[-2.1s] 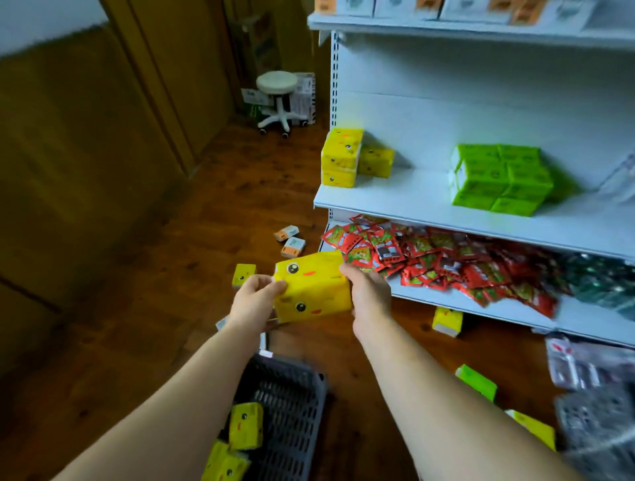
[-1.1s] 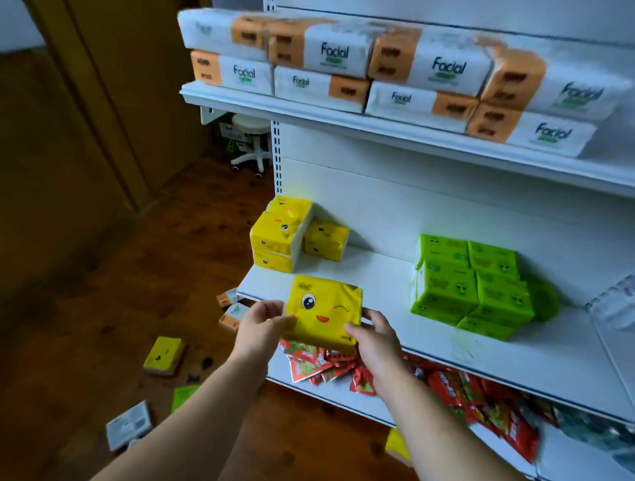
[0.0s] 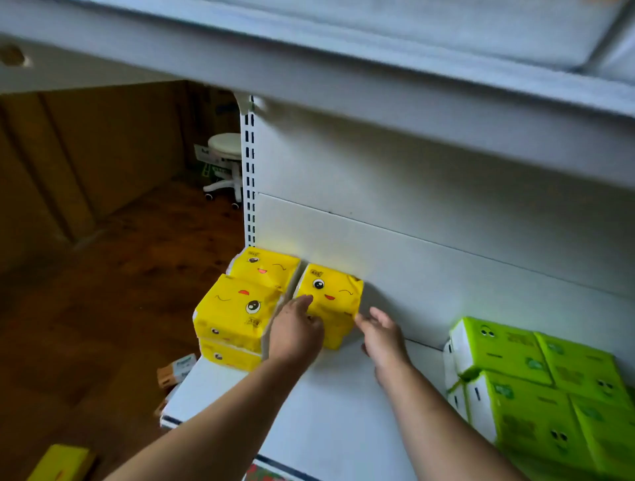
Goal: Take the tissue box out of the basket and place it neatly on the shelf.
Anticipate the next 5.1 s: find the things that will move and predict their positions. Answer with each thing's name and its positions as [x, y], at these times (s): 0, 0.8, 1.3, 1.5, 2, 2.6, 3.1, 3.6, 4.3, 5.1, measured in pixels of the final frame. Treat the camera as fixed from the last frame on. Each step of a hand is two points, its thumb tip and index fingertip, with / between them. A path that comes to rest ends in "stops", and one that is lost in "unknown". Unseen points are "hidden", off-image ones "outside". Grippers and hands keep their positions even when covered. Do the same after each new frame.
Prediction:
yellow winking-face tissue pack: outside outside outside outside outside hidden hidden outside [310, 404] [303, 357]

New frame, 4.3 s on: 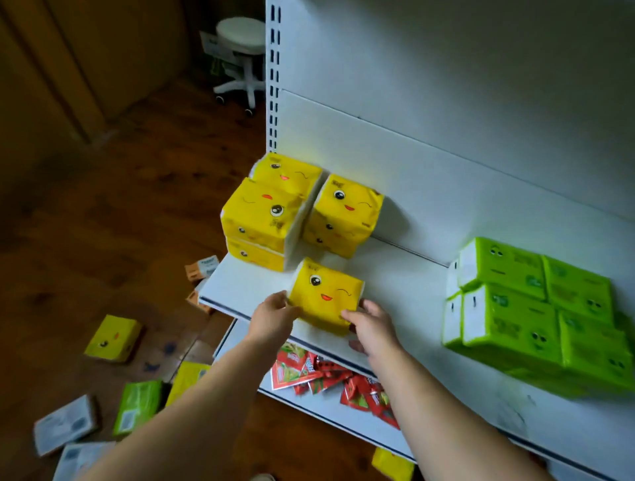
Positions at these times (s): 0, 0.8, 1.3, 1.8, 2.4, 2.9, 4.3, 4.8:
yellow winking-face tissue pack: [325, 296] [320, 270] stops
yellow winking-face tissue pack: outside outside outside outside outside outside [359, 328] [337, 244]
left hand: [306, 312]/[302, 301] [302, 302]/[293, 287] outside outside outside outside [317, 345]/[317, 361] [319, 254]/[301, 252]
right hand: [340, 309]/[345, 298] [346, 292]/[350, 287] outside outside outside outside [375, 360]/[386, 345] [348, 271]/[358, 268]

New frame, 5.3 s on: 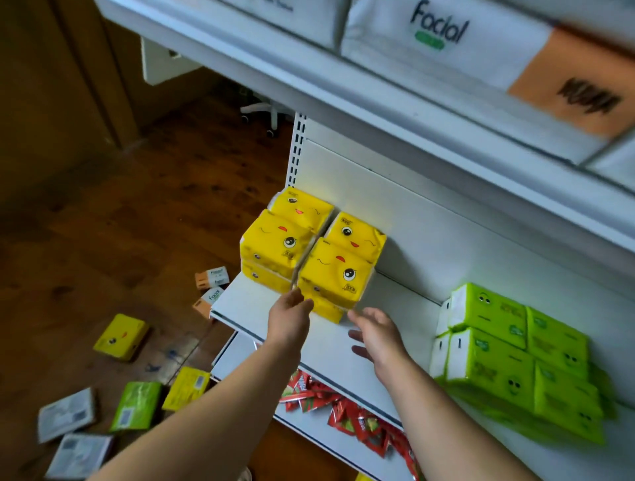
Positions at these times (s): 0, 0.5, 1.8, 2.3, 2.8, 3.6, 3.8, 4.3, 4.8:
yellow winking-face tissue pack: outside outside outside outside outside outside [336, 446] [404, 340] [395, 305]
left hand: [311, 302]/[302, 290] outside outside outside outside outside [290, 467]/[304, 426] [375, 345]/[367, 340] [373, 329]/[368, 315]
right hand: [349, 311]/[354, 307] outside outside outside outside outside [347, 456]/[359, 438] [411, 349]/[426, 355] [407, 312]/[402, 327]

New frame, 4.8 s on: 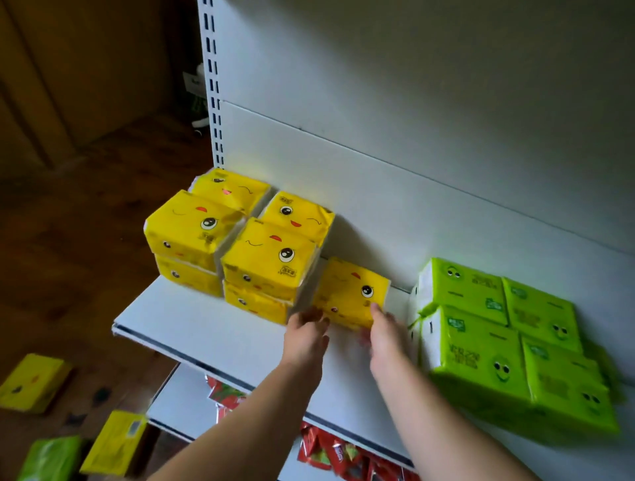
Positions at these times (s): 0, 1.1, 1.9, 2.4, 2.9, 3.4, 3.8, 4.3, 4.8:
yellow winking-face tissue pack: [351, 293] [344, 276] stops
yellow winking-face tissue pack: outside outside outside outside hidden hidden hidden outside [335, 329]
left hand: [327, 324]/[321, 309] outside unknown
right hand: [368, 300]/[364, 319] outside unknown

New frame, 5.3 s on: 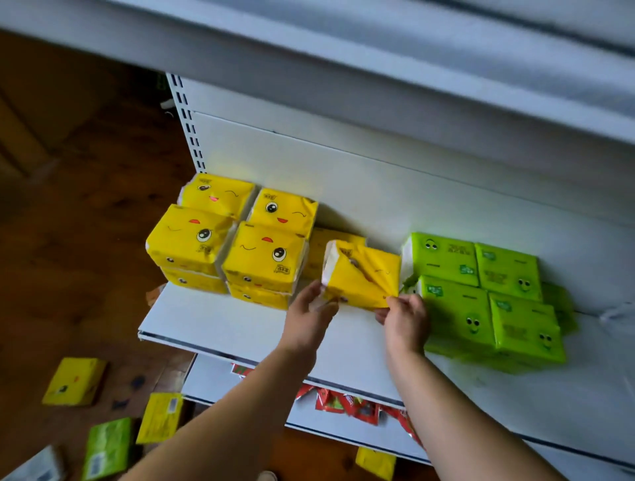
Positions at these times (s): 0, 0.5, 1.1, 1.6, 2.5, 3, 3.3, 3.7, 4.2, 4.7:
yellow winking-face tissue pack: [361, 274] [344, 234] stops
left hand: [344, 304]/[331, 284] [338, 278]/[323, 245] [273, 452]/[263, 401] outside outside outside unknown
right hand: [382, 295]/[387, 303] [359, 250]/[362, 247] [305, 409]/[309, 417] outside outside outside outside unknown

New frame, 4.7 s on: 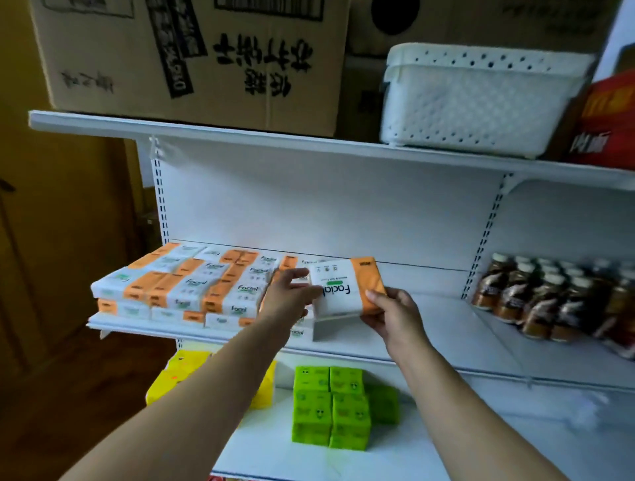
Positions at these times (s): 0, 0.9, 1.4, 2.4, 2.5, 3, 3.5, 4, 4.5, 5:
white and orange Facial tissue pack: [345, 287] [359, 287] [345, 274] hidden hidden hidden hidden hidden hidden hidden
left hand: [320, 289]/[312, 274] [350, 297]/[343, 294] [345, 289]/[336, 287] outside unknown
right hand: [365, 295]/[374, 290] [365, 301]/[366, 305] [361, 294]/[365, 299] outside outside unknown

